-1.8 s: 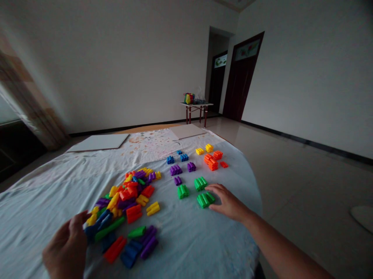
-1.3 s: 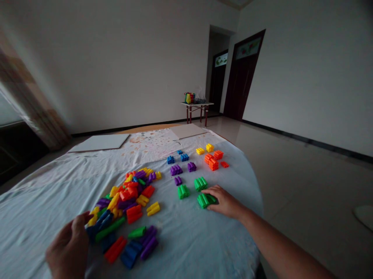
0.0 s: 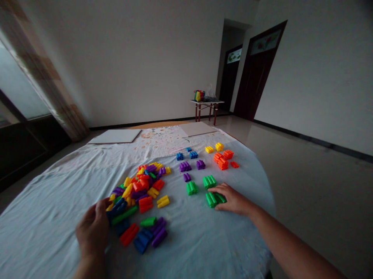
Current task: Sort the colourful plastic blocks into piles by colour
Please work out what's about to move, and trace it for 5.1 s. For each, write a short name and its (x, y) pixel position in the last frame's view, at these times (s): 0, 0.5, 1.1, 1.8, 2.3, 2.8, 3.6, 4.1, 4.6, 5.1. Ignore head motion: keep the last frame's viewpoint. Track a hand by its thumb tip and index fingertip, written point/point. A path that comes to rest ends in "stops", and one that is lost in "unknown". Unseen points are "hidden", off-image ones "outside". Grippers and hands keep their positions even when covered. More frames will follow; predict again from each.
green ridged block: (148, 222) (148, 222) (148, 225) (179, 207) (201, 197) (210, 199) stops
purple ridged block: (159, 237) (159, 237) (159, 237) (159, 237) (159, 237) (159, 237) (165, 249) (177, 215) (191, 170) (190, 177)
left hand: (103, 202)/(108, 201) (103, 203)/(110, 202) (99, 209)/(102, 204) (99, 208)/(102, 204) (99, 207)/(101, 202) (101, 207)/(102, 204) (97, 213)/(100, 207) (91, 209)/(95, 208) (94, 208)/(97, 206) (95, 207)/(98, 205)
right hand: (216, 210)/(207, 191) (217, 209)/(212, 191) (146, 234)/(142, 221) (182, 213)/(175, 202) (203, 204)/(198, 190) (219, 201)/(216, 190) (165, 266)/(155, 246) (178, 227)/(174, 210) (191, 176)/(190, 170) (188, 174)/(188, 170)

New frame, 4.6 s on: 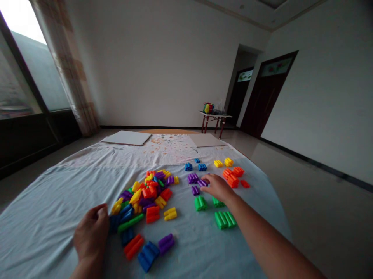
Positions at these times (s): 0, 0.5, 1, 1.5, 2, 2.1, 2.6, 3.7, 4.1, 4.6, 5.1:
purple ridged block: (203, 183) (200, 190) stops
purple ridged block: (166, 243) (166, 243) (167, 244) (169, 234) (195, 186) (196, 186) (197, 189) stops
blue ridged block: (148, 256) (148, 256) (148, 256) (148, 256) (148, 256) (148, 256) (148, 256) (147, 260) (159, 245) (191, 178) (188, 163)
right hand: (202, 189)/(201, 182) (198, 187)/(198, 182) (165, 262)/(160, 242) (165, 249)/(164, 227) (195, 191)/(190, 182) (197, 191)/(191, 183) (203, 189)/(194, 182) (153, 271)/(138, 255) (159, 261)/(151, 241) (193, 186)/(186, 173) (191, 167)/(187, 161)

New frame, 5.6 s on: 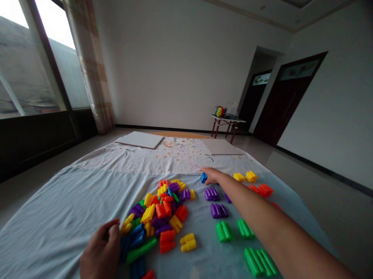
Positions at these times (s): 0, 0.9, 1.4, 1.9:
orange ridged block: (164, 209) (164, 209) (175, 228) (188, 232)
right hand: (207, 186)/(200, 171) (175, 199)/(169, 187) (169, 253)/(164, 226) (183, 239)/(182, 227)

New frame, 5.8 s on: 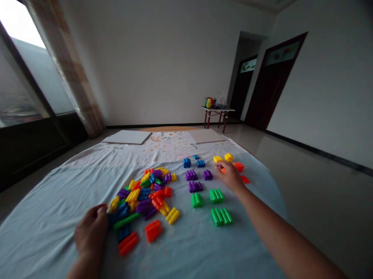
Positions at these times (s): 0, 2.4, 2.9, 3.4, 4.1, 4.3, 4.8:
orange ridged block: (153, 230) (229, 169) stops
orange ridged block: (158, 201) (158, 201) (158, 201) (158, 201) (158, 202) (158, 210) (165, 222)
yellow ridged block: (173, 215) (173, 215) (173, 215) (173, 215) (173, 215) (170, 214) (165, 212)
right hand: (215, 168)/(213, 168) (236, 172)/(227, 168) (236, 173)/(228, 171) (235, 173)/(229, 169) (157, 211)/(156, 203) (158, 216)/(153, 209) (172, 218)/(156, 214)

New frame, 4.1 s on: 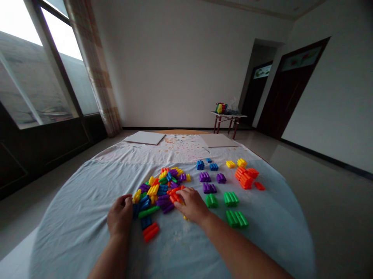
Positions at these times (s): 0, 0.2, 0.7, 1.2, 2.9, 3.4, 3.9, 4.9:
orange ridged block: (176, 197) (176, 204) (184, 214) (181, 217) (201, 191) (252, 193) (252, 195) (252, 196)
yellow ridged block: (185, 217) (184, 214) (183, 206) (195, 212) (195, 212) (195, 212) (195, 212) (195, 217)
left hand: (129, 198)/(131, 197) (129, 199)/(131, 197) (129, 199)/(132, 197) (137, 197)/(138, 194) unknown
right hand: (176, 204)/(175, 197) (177, 210)/(172, 202) (190, 212)/(176, 207) (180, 224)/(176, 210) (204, 200)/(204, 184) (255, 199)/(250, 188) (251, 196)/(250, 189) (198, 218)/(191, 211)

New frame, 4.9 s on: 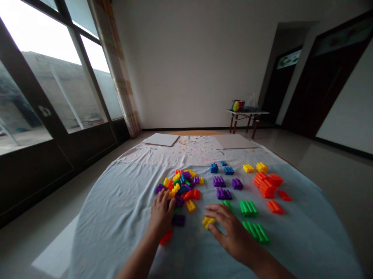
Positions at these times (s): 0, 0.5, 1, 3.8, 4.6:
yellow ridged block: (190, 205) (190, 205) (188, 204) (261, 159) (255, 165)
heap of multicoloured blocks: (177, 192) (178, 200) stops
left hand: (173, 199)/(170, 191) (160, 187)/(166, 185) (149, 194)/(152, 191) (151, 192)/(152, 192) (152, 194)/(155, 193)
right hand: (211, 225)/(203, 216) (195, 219)/(188, 211) (187, 209)/(182, 197) (255, 161)/(249, 156) (173, 235)/(170, 217)

